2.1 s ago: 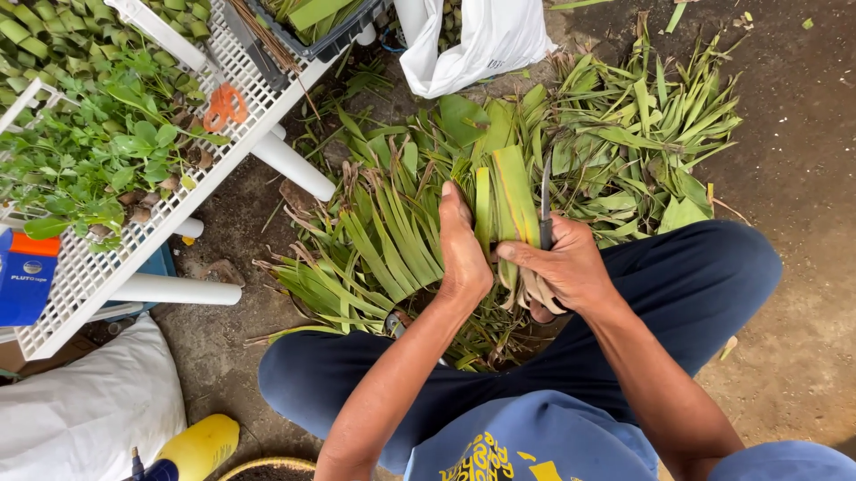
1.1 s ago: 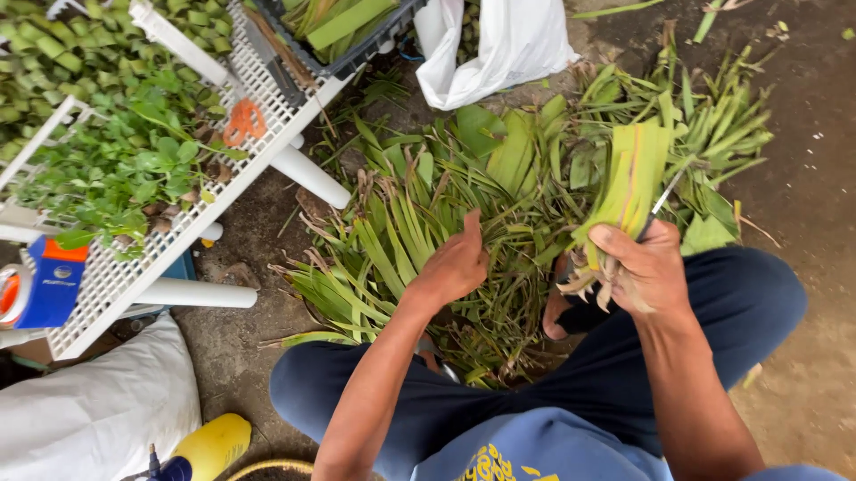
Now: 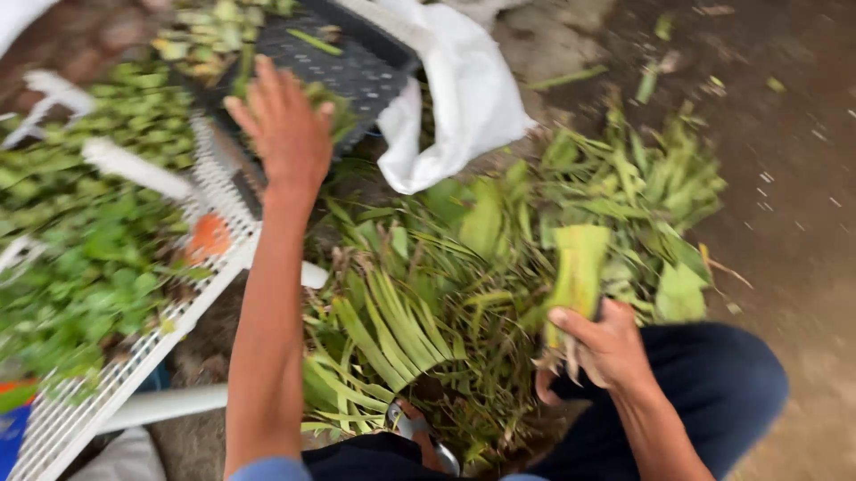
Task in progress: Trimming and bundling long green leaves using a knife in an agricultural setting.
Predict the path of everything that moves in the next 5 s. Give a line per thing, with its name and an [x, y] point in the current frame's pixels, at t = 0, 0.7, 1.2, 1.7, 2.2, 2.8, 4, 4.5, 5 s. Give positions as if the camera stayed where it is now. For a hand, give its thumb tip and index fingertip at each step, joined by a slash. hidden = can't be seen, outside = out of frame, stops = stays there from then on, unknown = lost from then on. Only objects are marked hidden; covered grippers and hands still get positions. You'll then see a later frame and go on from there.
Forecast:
small black-handled knife: [595, 320] [543, 345] [587, 397] [629, 364] [590, 383] [569, 375] [684, 342] [542, 390] [537, 380]
bundle of long green leaves with dry tips: [576, 291] [481, 352] [494, 400] [551, 328] [515, 350] [494, 369] [446, 343] stops
left hand: [334, 109]/[291, 81] [512, 360]/[519, 337] [547, 418]/[557, 414] [493, 396]/[491, 351] [493, 426]/[441, 323] [507, 368]/[521, 369] [450, 333]/[483, 333] [442, 325]/[472, 321] [420, 328]/[479, 320]
right hand: [555, 316]/[559, 321] [514, 385]/[523, 353] [554, 434]/[571, 469] [574, 396]/[605, 427] [536, 421]/[525, 412] [529, 399]/[531, 374] [619, 354]/[660, 305] [504, 411]/[490, 394] [504, 403]/[500, 392]

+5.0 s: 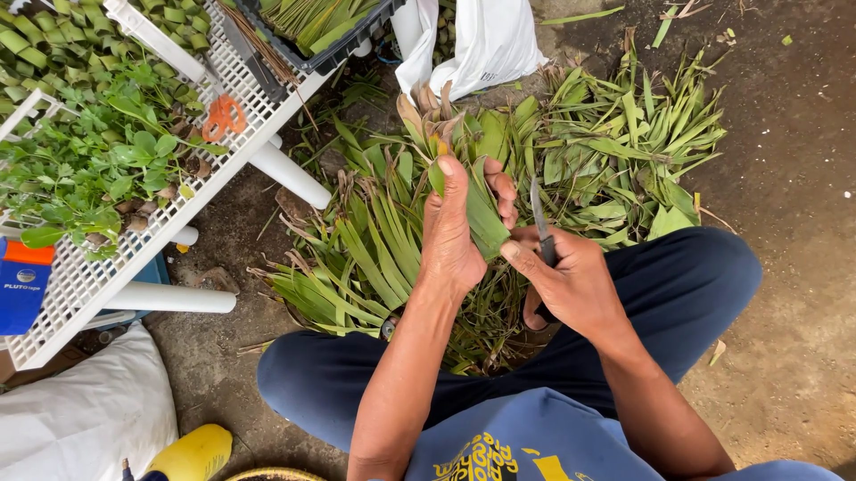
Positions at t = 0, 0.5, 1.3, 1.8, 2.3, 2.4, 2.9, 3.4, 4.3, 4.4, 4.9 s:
small black-handled knife: [543, 232] [526, 236] [583, 216] [557, 225] [584, 202] [589, 200] [565, 192] [596, 204] [528, 229] [524, 228] [519, 228]
bundle of long green leaves with dry tips: [464, 187] [472, 187] [473, 194] [482, 191] [472, 188] [465, 186] [487, 188] [474, 187] [464, 186] stops
short green leaf piece: hidden hidden hidden hidden [571, 161] [604, 156] hidden hidden hidden hidden hidden
left hand: [445, 163]/[496, 168] [412, 180]/[504, 166] [442, 170]/[500, 169] [476, 174]/[509, 166] [488, 181]/[502, 164] [482, 175]/[497, 156] [503, 182]/[516, 158] [485, 181]/[500, 156] [454, 175]/[495, 170] [442, 177]/[493, 168] [429, 181]/[493, 172]
right hand: [511, 253]/[508, 245] [495, 248]/[510, 217] [543, 221]/[542, 213] [513, 234]/[539, 215] [553, 207]/[559, 204] [565, 203]/[595, 175] [524, 206]/[525, 199] [561, 207]/[567, 199] [499, 241]/[512, 222] [499, 240]/[512, 219] [500, 238]/[516, 240]

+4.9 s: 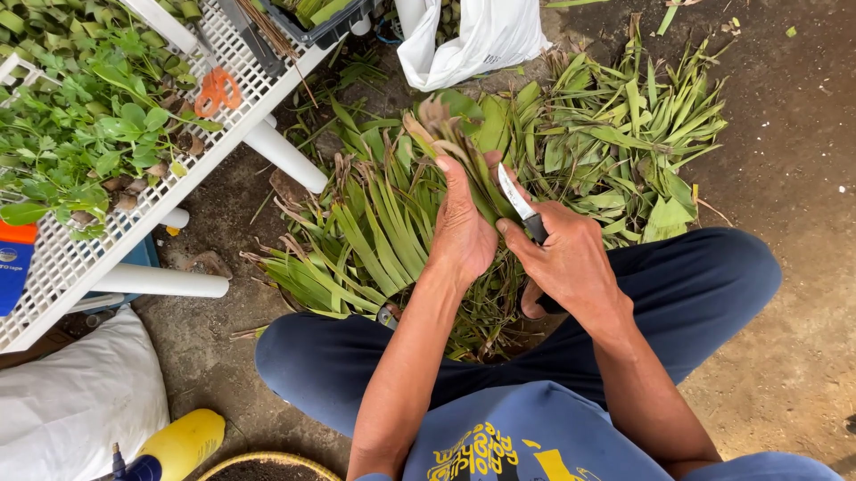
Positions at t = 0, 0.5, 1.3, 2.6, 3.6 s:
small black-handled knife: [527, 214] [539, 207] [603, 196] [543, 218] [578, 186]
bundle of long green leaves with dry tips: [475, 171] [484, 170] [471, 173] [495, 161] [517, 129]
left hand: [436, 162]/[501, 156] [462, 152]/[499, 158] [485, 174]/[504, 154] [513, 203]/[518, 148] [528, 165]/[514, 149]
right hand: [508, 224]/[523, 227] [525, 211]/[529, 236] [564, 197]/[552, 207] [536, 219]/[531, 207] [559, 186]/[549, 190]

